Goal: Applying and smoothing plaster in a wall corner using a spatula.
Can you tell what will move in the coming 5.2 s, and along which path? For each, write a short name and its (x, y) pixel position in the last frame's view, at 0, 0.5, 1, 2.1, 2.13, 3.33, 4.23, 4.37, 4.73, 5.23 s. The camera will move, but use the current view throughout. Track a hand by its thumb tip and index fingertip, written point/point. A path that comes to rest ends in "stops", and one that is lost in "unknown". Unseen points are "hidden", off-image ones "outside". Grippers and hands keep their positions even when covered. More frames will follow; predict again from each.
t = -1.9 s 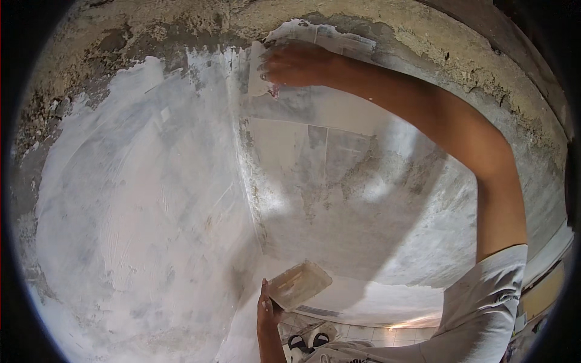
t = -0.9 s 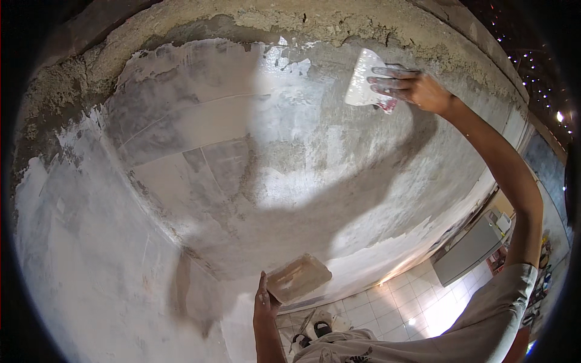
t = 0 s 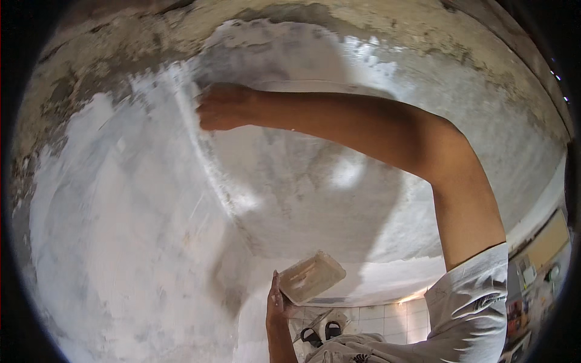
red plaster-covered spatula: (202, 111) (259, 95) (409, 106) (208, 128) (208, 128) (431, 143) (293, 107) (329, 109) (419, 117) (375, 105)
clear rectangular plastic tub: (311, 278) (283, 260) (319, 248) (264, 284) (261, 285) (325, 259) (291, 264) (299, 260) (331, 255) (329, 253)
left hand: (272, 277)/(290, 270) (242, 267)/(256, 255) (275, 256)/(282, 237) (228, 302)/(237, 282) (226, 304)/(234, 285) (288, 270)/(290, 248) (252, 275)/(268, 261) (259, 261)/(275, 255) (289, 258)/(301, 246) (291, 265)/(296, 244)
right hand: (216, 121)/(224, 117) (282, 108)/(280, 101) (436, 118)/(414, 112) (228, 140)/(222, 135) (227, 139)/(222, 134) (450, 160)/(438, 151) (321, 121)/(308, 112) (356, 122)/(339, 116) (442, 130)/(426, 123) (400, 115)/(381, 104)

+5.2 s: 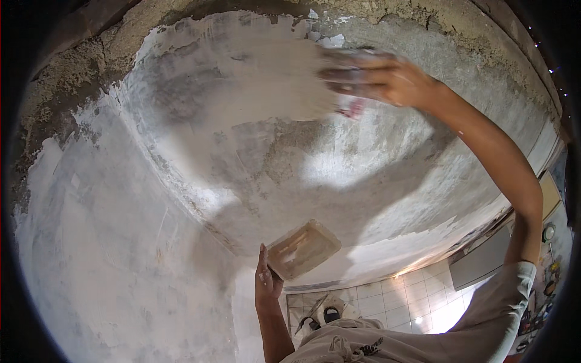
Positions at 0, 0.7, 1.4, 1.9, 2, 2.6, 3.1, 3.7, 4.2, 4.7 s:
red plaster-covered spatula: (325, 88) (316, 51) (426, 87) (196, 164) (176, 168) (214, 153) (335, 137) (205, 165) (175, 149) (281, 130)
clear rectangular plastic tub: (303, 250) (291, 254) (322, 251) (283, 268) (278, 270) (273, 267) (317, 257) (287, 271) (255, 289) (307, 264)
left hand: (264, 269)/(269, 243) (249, 269)/(259, 249) (281, 256)/(289, 241) (242, 281)/(255, 266) (235, 285)/(251, 271) (233, 285)/(248, 267) (272, 267)/(282, 247) (245, 280)/(259, 264) (215, 304)/(230, 288) (260, 272)/(273, 256)
right hand: (356, 94)/(331, 85) (360, 56)/(331, 53) (457, 108)/(440, 94) (224, 171)/(209, 165) (197, 175)/(185, 170) (242, 167)/(226, 154) (364, 153)/(346, 139) (236, 169)/(217, 164) (195, 162)/(183, 148) (309, 147)/(292, 132)

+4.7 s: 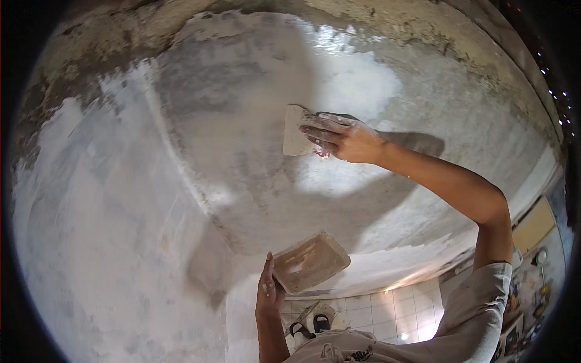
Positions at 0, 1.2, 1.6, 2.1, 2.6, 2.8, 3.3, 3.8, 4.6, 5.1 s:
red plaster-covered spatula: (300, 132) (260, 124) (323, 121) (433, 143) (408, 153) (347, 178) (397, 166) (382, 215) (323, 263) (348, 252)
clear rectangular plastic tub: (310, 263) (306, 261) (300, 254) (323, 249) (312, 254) (309, 258) (307, 261) (308, 257) (311, 251) (285, 245)
left hand: (264, 268)/(276, 254) (263, 274)/(269, 253) (257, 266)/(263, 245) (280, 260)/(288, 235) (268, 266)/(277, 243) (272, 260)/(279, 248) (263, 271)/(271, 249) unknown
right hand: (325, 150)/(310, 134) (287, 138)/(270, 130) (353, 136)/(336, 126) (454, 161)/(446, 148) (395, 183)/(397, 171) (352, 207)/(351, 194) (383, 192)/(388, 176) (390, 231)/(389, 224) (339, 278)/(332, 276) (360, 262)/(356, 260)

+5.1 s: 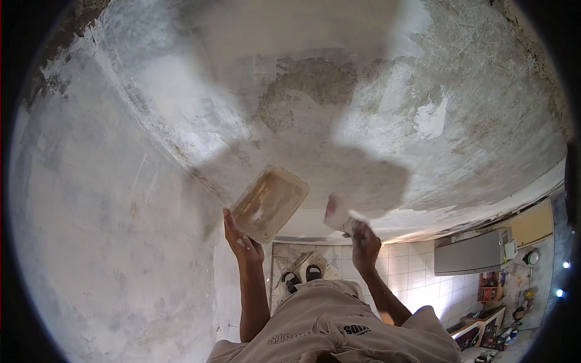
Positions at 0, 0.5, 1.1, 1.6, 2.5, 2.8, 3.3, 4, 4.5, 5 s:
red plaster-covered spatula: (343, 216) (317, 224) (322, 212) (296, 239) (285, 243) (286, 227) (284, 230) (292, 248) stops
clear rectangular plastic tub: (270, 203) (285, 209) (294, 219) (290, 234) (292, 238) (293, 242) stops
left hand: (230, 224)/(231, 205) (242, 223)/(254, 212) (247, 216)/(263, 209) (249, 230)/(268, 215) (254, 224)/(273, 218) (258, 223)/(276, 220) (261, 239)/(269, 220) (252, 229)/(272, 222) stops
right hand: (355, 230)/(351, 227) (327, 229)/(326, 220) (345, 211)/(343, 201) (314, 243)/(302, 236) (302, 257)/(290, 249) (301, 248)/(290, 237) (303, 249)/(292, 238) (319, 255)/(309, 252) (318, 255)/(305, 252) (316, 257)/(302, 250)

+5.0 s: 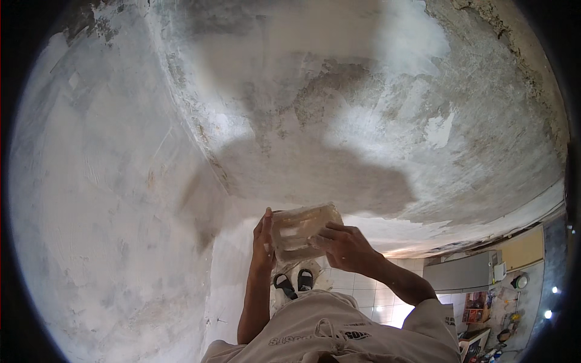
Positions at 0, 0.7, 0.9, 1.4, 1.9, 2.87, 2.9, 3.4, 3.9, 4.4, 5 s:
red plaster-covered spatula: (302, 236) (330, 202) (369, 171) (338, 125) (387, 111) (328, 108) (340, 110) (362, 99) (393, 103) (441, 70) (367, 136)
clear rectangular plastic tub: (306, 232) (293, 224) (290, 223) (278, 227) (264, 229) (261, 228) (261, 227) (260, 227) (266, 227) (278, 221) (281, 220)
left hand: (264, 216)/(282, 215) (251, 212)/(267, 209) (247, 215)/(264, 210) (234, 231)/(245, 216) (223, 232)/(231, 215) (222, 234)/(230, 218) (221, 230)/(232, 217) (220, 224)/(233, 216) (226, 221)/(241, 217) (238, 214)/(251, 209) (243, 216)/(252, 207)
right hand: (325, 247)/(314, 238) (344, 203)/(343, 190) (373, 186)/(377, 172) (328, 146)/(328, 132) (367, 130)/(380, 117) (326, 131)/(332, 114) (341, 135)/(348, 117) (353, 125)/(358, 106) (395, 134)/(390, 119) (442, 112)/(439, 92) (382, 163)/(372, 149)

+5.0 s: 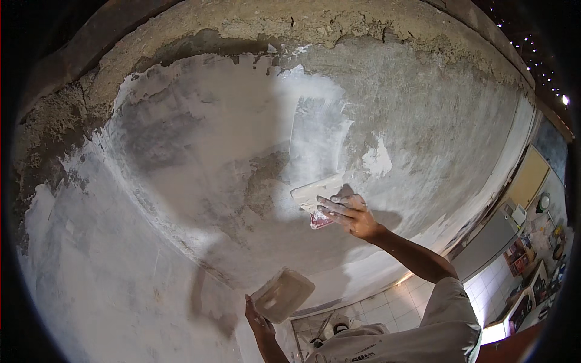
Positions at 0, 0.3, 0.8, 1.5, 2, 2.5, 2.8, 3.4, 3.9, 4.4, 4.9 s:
red plaster-covered spatula: (319, 199) (397, 151) (326, 210) (328, 227) (338, 210) (387, 166) (322, 211) (353, 161) (313, 255) (292, 291) (299, 291)
clear rectangular plastic tub: (282, 295) (283, 296) (283, 297) (282, 298) (289, 297) (295, 296) (296, 295) (291, 290) (294, 287) (294, 289) (301, 296)
left hand: (248, 303)/(254, 293) (248, 303)/(257, 294) (249, 308)/(256, 297) (258, 320)/(246, 302) (267, 319)/(251, 301) (271, 320)/(257, 303) (274, 316)/(260, 301) (263, 309)/(258, 292) (266, 304)/(257, 281) (258, 289)/(271, 283) (263, 295)/(271, 290)
right hand: (342, 214)/(327, 208) (393, 177)/(391, 167) (341, 224)/(336, 215) (339, 236)/(334, 228) (341, 225)/(334, 220) (375, 186)/(373, 178) (333, 225)/(321, 221) (344, 189)/(342, 174) (327, 246)/(320, 239) (305, 288)/(297, 285) (305, 287)/(295, 283)

